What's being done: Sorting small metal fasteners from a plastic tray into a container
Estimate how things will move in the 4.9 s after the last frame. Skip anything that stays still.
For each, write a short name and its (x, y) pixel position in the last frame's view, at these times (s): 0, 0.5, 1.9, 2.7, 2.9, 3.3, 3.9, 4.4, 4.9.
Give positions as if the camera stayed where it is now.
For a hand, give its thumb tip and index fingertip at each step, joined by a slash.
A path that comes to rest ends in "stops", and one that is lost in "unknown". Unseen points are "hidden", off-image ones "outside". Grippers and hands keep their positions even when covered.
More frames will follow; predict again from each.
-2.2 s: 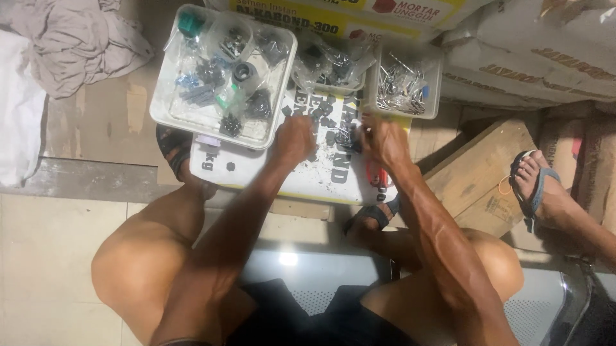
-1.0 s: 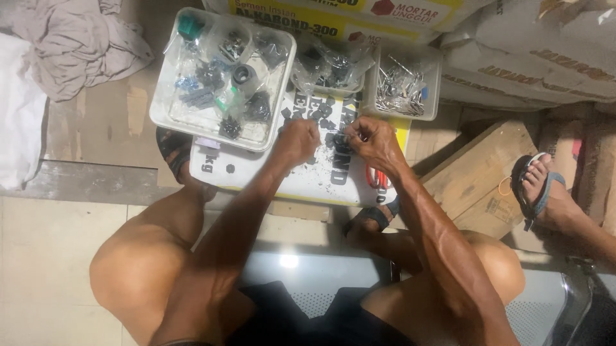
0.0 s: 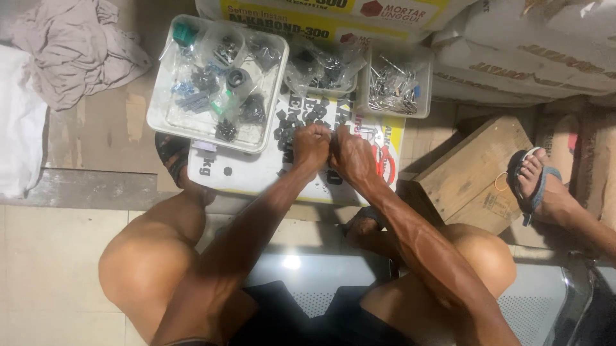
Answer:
small metal fastener: (332, 136) (335, 118) hidden hidden hidden hidden hidden hidden hidden
small metal fastener: hidden hidden hidden hidden (354, 128) (363, 155) (344, 132) (344, 123) hidden
left hand: (327, 138)/(332, 135) (330, 117)/(330, 114) (298, 133)/(301, 135) (319, 122)/(317, 128) (320, 112)/(321, 118) (331, 137)/(335, 128) (330, 126)/(333, 120) (339, 128)/(345, 132) (316, 152)/(318, 152)
right hand: (332, 149)/(337, 144) (343, 127)/(339, 109) (379, 155)/(385, 145) (359, 148)/(361, 141) (362, 137)/(356, 125) (376, 178)/(366, 156) (358, 144)/(347, 133) (347, 128)/(345, 110) (354, 145)/(354, 140)

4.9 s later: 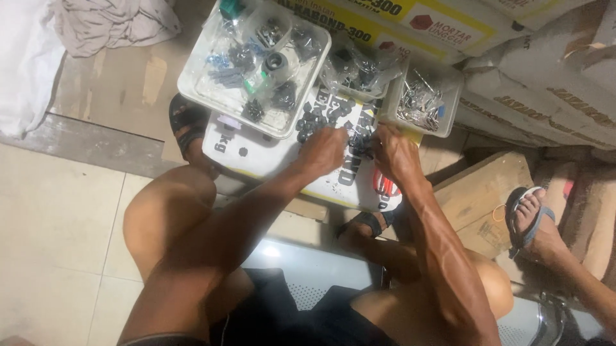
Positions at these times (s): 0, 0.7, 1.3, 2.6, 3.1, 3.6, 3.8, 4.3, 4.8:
small metal fastener: hidden hidden (377, 143) (354, 134) (365, 134) hidden hidden hidden hidden
left hand: (337, 149)/(339, 149) (326, 138)/(328, 143) (330, 139)/(331, 144) (344, 124)/(348, 122) (359, 131)/(365, 131) (322, 140)/(323, 137) (325, 153)/(329, 151) (322, 149)/(323, 156) (333, 148)/(339, 144)
right hand: (375, 149)/(375, 144) (394, 152)/(393, 153) (386, 146)/(378, 144) (364, 139)/(360, 133) (368, 140)/(367, 135) (376, 153)/(376, 149) (388, 160)/(386, 144) (389, 138)/(387, 137) (382, 141)/(386, 135)

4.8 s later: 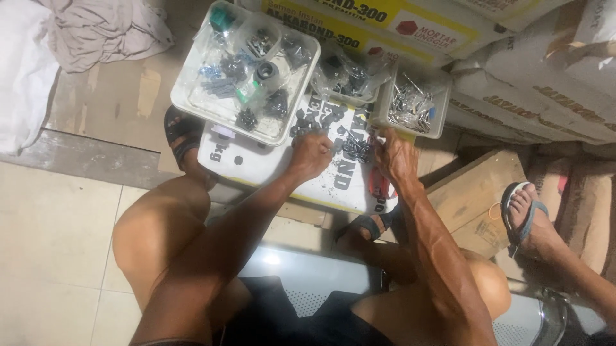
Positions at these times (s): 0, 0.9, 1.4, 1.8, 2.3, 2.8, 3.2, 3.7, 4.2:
small metal fastener: (328, 149) (336, 139) (341, 142) (346, 139) (343, 135) hidden hidden hidden hidden
small metal fastener: hidden hidden hidden hidden hidden hidden hidden (359, 143) (341, 146)
left hand: (327, 154)/(334, 151) (333, 144)/(335, 137) (338, 145)/(339, 139) (341, 143)/(344, 139) (343, 137)/(344, 134) (308, 162)/(312, 155) (313, 151)/(317, 152) (329, 138)/(330, 140) (332, 138)/(334, 135)
right hand: (375, 146)/(380, 140) (359, 146)/(357, 140) (349, 148)/(347, 146) (348, 147)/(353, 127) (367, 142)/(369, 135) (375, 169)/(375, 159) (379, 166)/(378, 158) (362, 143)/(360, 140) (353, 153)/(345, 144)

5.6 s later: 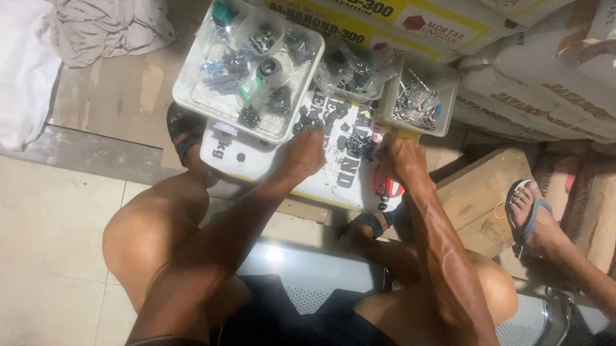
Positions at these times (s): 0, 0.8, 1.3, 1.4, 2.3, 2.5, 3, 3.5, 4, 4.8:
small metal fastener: hidden hidden (328, 137) (337, 130) (333, 145) (339, 142) (355, 136) (356, 136) (359, 135) (363, 152)
left hand: (322, 146)/(323, 145) (321, 139)/(321, 141) (328, 139)/(327, 134) (339, 134)/(337, 127) (334, 144)/(330, 146) (333, 147)/(330, 150) (353, 142)/(358, 130) (345, 145)/(347, 149) (356, 136)/(353, 134) (357, 146)/(356, 149)
right hand: (382, 167)/(388, 161) (366, 156)/(366, 148) (347, 140)/(347, 140) (349, 135)/(348, 133) (369, 158)/(370, 147) (369, 153)/(371, 140) (365, 147)/(364, 142) (366, 144)/(360, 135) (364, 137)/(365, 135) (367, 160)/(368, 160)

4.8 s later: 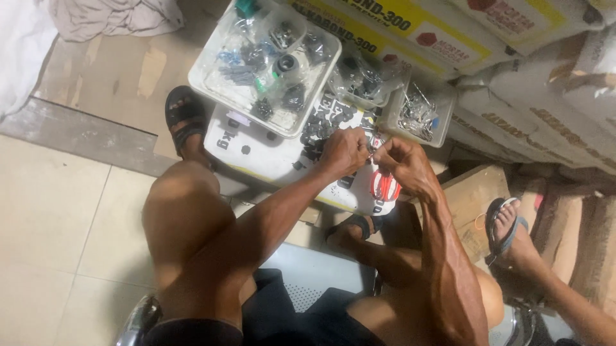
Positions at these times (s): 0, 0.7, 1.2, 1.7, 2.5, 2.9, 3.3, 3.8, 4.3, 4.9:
small metal fastener: hidden hidden hidden (359, 137) (369, 142) (361, 135) (372, 155) hidden hidden hidden
left hand: (363, 146)/(361, 148) (328, 132)/(325, 138) (341, 147)/(340, 151) (357, 145)/(363, 133) (355, 146)/(354, 148) (360, 137)/(353, 130) (334, 138)/(334, 141) (330, 134)/(327, 138) (336, 142)/(334, 145) (355, 142)/(359, 141)
right hand: (375, 158)/(377, 158) (391, 164)/(386, 170) (391, 161)/(389, 156) (382, 157)/(386, 152) (371, 146)/(369, 138) (366, 144)/(365, 136) (373, 158)/(374, 154) (390, 167)/(383, 159) (385, 164)/(390, 150) (376, 150)/(372, 143)

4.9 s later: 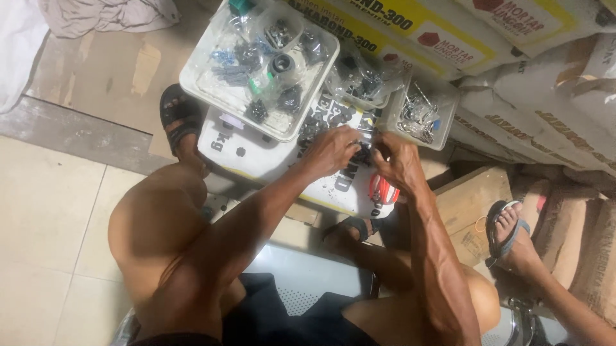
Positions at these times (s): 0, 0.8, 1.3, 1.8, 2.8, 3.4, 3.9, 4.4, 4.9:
small metal fastener: hidden hidden hidden hidden (371, 145) (347, 155) (355, 148) hidden hidden
left hand: (353, 147)/(357, 145) (360, 133)/(350, 120) (355, 143)/(356, 146) (324, 142)/(327, 139) (357, 150)/(362, 152) (333, 164)/(331, 169) (344, 146)/(343, 149) (327, 143)/(325, 136) (330, 141)/(327, 142)
right hand: (375, 154)/(371, 146) (367, 139)/(364, 127) (366, 154)/(364, 144) (385, 170)/(387, 160) (383, 147)/(376, 135) (346, 163)/(345, 156) (349, 156)/(352, 148) (364, 170)/(369, 164) (369, 155)/(371, 153)

